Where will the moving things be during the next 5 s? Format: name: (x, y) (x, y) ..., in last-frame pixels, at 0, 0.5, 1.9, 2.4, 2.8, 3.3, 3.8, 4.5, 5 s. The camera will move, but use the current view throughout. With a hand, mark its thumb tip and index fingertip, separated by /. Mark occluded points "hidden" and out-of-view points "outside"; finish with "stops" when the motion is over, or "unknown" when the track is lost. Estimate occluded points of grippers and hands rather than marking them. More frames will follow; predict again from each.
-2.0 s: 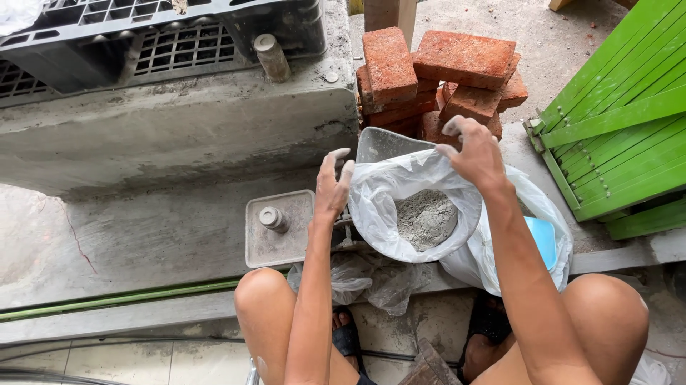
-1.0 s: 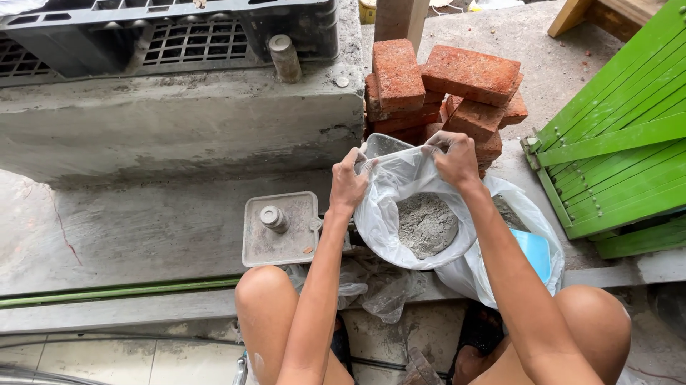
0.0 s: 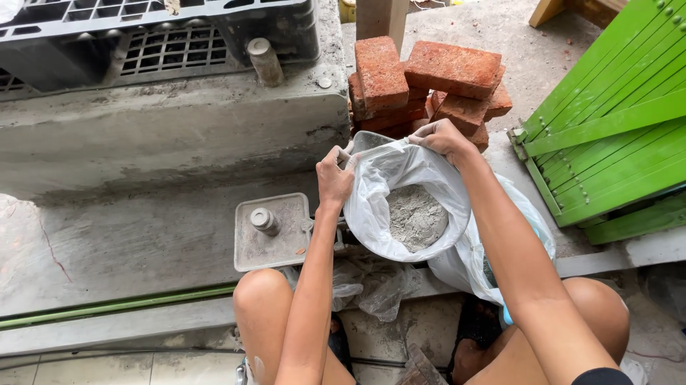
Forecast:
white plastic bag of cement powder: (408, 205) (407, 210) (408, 208) (406, 205) (405, 207) (394, 213) (400, 216) stops
left hand: (360, 156)/(351, 162) (350, 158)/(346, 160) (392, 150)/(392, 145) (399, 155)/(391, 145) (352, 195)/(351, 191) (331, 201)/(329, 197) (331, 212)/(327, 215) (344, 233)/(342, 247) (322, 241)/(322, 225)
right hand: (407, 138)/(409, 136) (428, 149)/(430, 153) (425, 165)/(429, 165) (447, 155)/(446, 160) (403, 167)/(406, 147) (393, 162)/(386, 159) (408, 187)/(417, 156) (484, 184)/(477, 189) (488, 194)/(482, 201)

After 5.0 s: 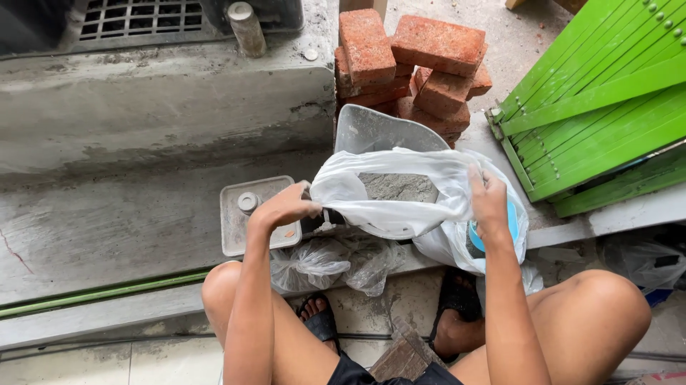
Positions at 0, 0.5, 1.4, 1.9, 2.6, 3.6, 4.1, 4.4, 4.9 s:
white plastic bag of cement powder: (394, 194) (395, 193) (390, 193) (391, 190) (391, 190) (391, 190) (391, 190) (391, 190) (377, 193)
blue plastic scoop: (504, 225) (504, 225) (504, 225) (503, 223) (527, 236) (489, 236) (484, 240) (513, 233) (539, 205)
left hand: (317, 219)/(315, 203) (341, 167)/(332, 170) (373, 235)/(367, 177) (442, 261)/(441, 259) (458, 242)/(466, 217) (466, 224)/(468, 211) (478, 233)/(485, 211) (517, 237)/(526, 234) (458, 200)/(462, 192)
right hand: (476, 169)/(470, 176) (451, 151)/(460, 150) (414, 212)/(450, 158) (500, 223)/(522, 231) (529, 259)/(557, 251) (487, 246)/(500, 254) (493, 253)/(487, 267) (525, 255)/(524, 265) (564, 237)/(571, 246)

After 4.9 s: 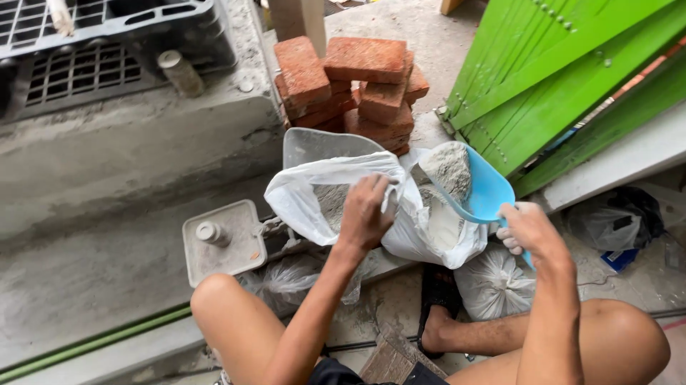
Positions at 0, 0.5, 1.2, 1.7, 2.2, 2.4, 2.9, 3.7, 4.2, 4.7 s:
white plastic bag of cement powder: (327, 200) (335, 202) (343, 202) (338, 205) (344, 193) (339, 192) (335, 194) (343, 202) stops
blue plastic scoop: (476, 187) (387, 192) (357, 196) (355, 197) (353, 199) (351, 195) (364, 183) (365, 190) (357, 191) (350, 187)
left hand: (394, 193)/(396, 186) (305, 205)/(318, 194) (283, 198)/(282, 193) (297, 188)/(309, 171) (286, 167)/(291, 167) (290, 179)/(296, 173) (340, 245)/(340, 249) (287, 196)/(279, 197) (286, 179)/(282, 186) (306, 193)/(277, 180)
right hand: (499, 212)/(506, 220) (420, 199)/(425, 209) (386, 196)/(404, 208) (388, 199)/(407, 208) (383, 201)/(403, 211) (381, 199)/(403, 207) (398, 187)/(417, 195) (388, 191)/(406, 196) (384, 194)/(399, 195) (382, 202)/(394, 182)

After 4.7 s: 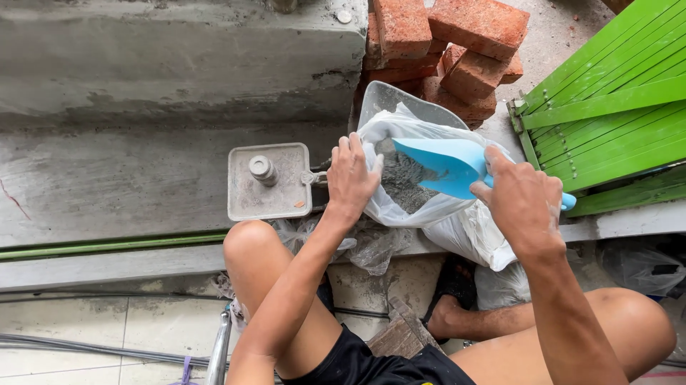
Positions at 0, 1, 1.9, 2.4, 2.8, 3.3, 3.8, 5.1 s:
blue plastic scoop: (456, 167) (471, 163) (428, 176) (432, 176) (458, 168) (483, 154) (476, 166) (444, 181)
left hand: (379, 157)/(353, 135) (372, 139)/(353, 141) (389, 143)/(383, 136) (381, 140)/(379, 135) (377, 134)/(386, 130) (380, 117)/(380, 121) (383, 128)/(375, 115) (387, 124)/(384, 125)
right hand: (472, 190)/(495, 173) (491, 181)/(513, 173) (451, 186)/(460, 196) (458, 189)/(464, 202) (488, 179)/(496, 193) (520, 168)/(526, 184) (508, 179)/(521, 189) (467, 184)/(475, 179)

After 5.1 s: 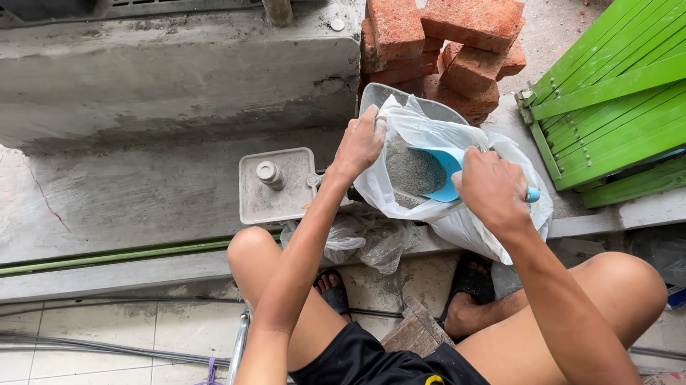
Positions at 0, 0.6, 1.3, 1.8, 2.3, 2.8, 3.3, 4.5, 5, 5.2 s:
blue plastic scoop: (442, 174) (428, 179) (435, 171) (431, 165) (433, 173) (445, 162) (470, 158) (458, 166) (433, 170) (430, 169)
left hand: (382, 123)/(380, 124) (392, 163)/(362, 148) (363, 169)/(349, 168) (368, 186)/(359, 194) (369, 183)/(361, 190) (366, 178)/(356, 189) (415, 146)/(417, 106) (407, 131)/(407, 121) (381, 138)/(388, 134) (382, 136)/(377, 130)
right hand: (464, 176)/(472, 171) (447, 183)/(461, 192) (457, 169)/(472, 165) (457, 152)/(451, 155) (474, 160)/(467, 166) (491, 152)/(485, 156) (484, 143)/(484, 144) (489, 156)/(484, 159) (467, 165)/(459, 167) (461, 164)/(454, 166)

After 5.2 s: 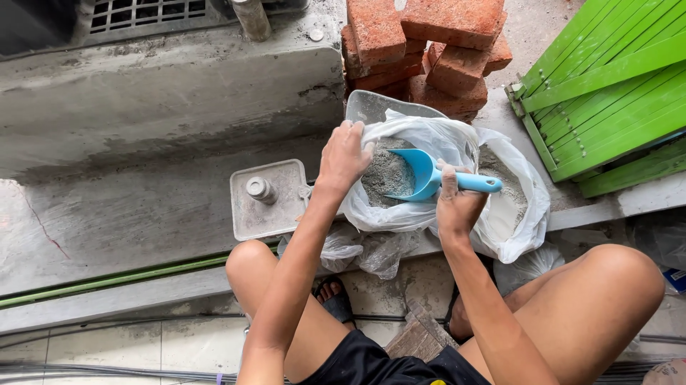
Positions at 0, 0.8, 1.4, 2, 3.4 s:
blue plastic scoop: (417, 175) (420, 171) (422, 170) (426, 167) (452, 162)
left hand: (367, 144)/(362, 139) (371, 140)/(368, 142) (366, 142)/(363, 144) (387, 151)/(367, 141) (353, 155)/(353, 150)
right hand: (447, 169)/(441, 171) (454, 160)/(447, 163) (468, 162)/(466, 165) (471, 166)/(464, 165) (512, 161)/(508, 163)

